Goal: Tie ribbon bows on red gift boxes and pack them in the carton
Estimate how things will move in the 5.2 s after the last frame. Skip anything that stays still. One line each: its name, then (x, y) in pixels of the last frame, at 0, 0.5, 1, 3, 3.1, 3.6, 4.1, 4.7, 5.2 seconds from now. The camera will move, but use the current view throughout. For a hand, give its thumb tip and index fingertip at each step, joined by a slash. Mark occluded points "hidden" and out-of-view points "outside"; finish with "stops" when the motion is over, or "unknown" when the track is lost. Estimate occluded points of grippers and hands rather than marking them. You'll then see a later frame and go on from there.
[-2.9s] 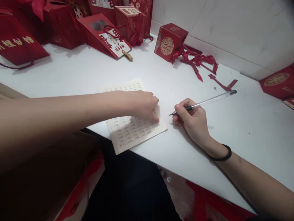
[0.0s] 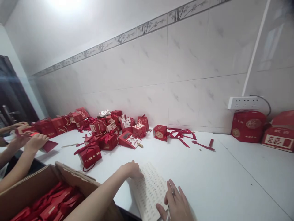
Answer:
lined paper notebook: (151, 190) (154, 189) (158, 198) (156, 192) (164, 193) outside (175, 212) outside (185, 214)
clear pen with black grip: (171, 204) (173, 216) outside (206, 191) (219, 195) outside (184, 205) outside outside
right hand: (160, 201)/(162, 192) (166, 198)/(161, 193) (164, 197)/(166, 217) (176, 172)/(178, 170) (181, 180)/(191, 178) (198, 202)/(189, 186) (177, 186)/(173, 169) (174, 206)/(168, 186) outside

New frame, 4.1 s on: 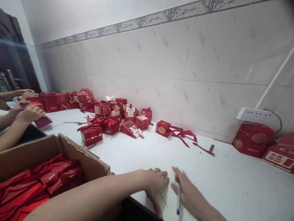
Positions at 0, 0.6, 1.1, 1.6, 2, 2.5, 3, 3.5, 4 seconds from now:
lined paper notebook: (170, 201) (169, 219) (182, 204) (186, 219) stops
clear pen with black grip: (178, 196) (176, 217) outside (187, 214) (186, 214) outside (201, 188) hidden hidden
left hand: (164, 215)/(170, 181) (161, 216)/(173, 189) (165, 208)/(173, 183) (171, 190)/(174, 177) (177, 183)/(179, 171) (171, 183)/(171, 167) (152, 188)/(155, 175) (154, 183)/(160, 165) (153, 177)/(155, 170)
right hand: (175, 179)/(172, 163) (170, 196)/(166, 177) outside (175, 198)/(174, 176) (177, 200)/(176, 176) (223, 217)/(217, 204) (191, 159)/(183, 154) (139, 142)/(138, 139) unknown

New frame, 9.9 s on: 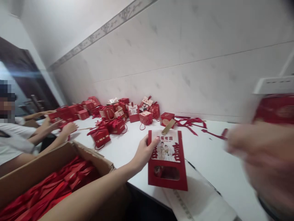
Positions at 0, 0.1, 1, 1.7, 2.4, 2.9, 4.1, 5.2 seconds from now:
red window gift box with gold loop: (167, 160) (167, 158) (166, 167) (168, 169) (167, 169) (168, 170) (168, 170) (166, 173)
left hand: (160, 136)/(160, 136) (160, 136)/(159, 136) (162, 143)/(157, 142) (162, 154)/(168, 140) (162, 153)/(166, 141) (163, 152)/(168, 142) (165, 152)/(166, 145) (164, 153)/(163, 155)

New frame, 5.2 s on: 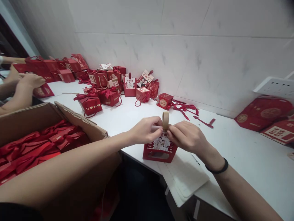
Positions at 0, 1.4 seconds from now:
left hand: (162, 131)/(160, 132) (163, 131)/(169, 124)

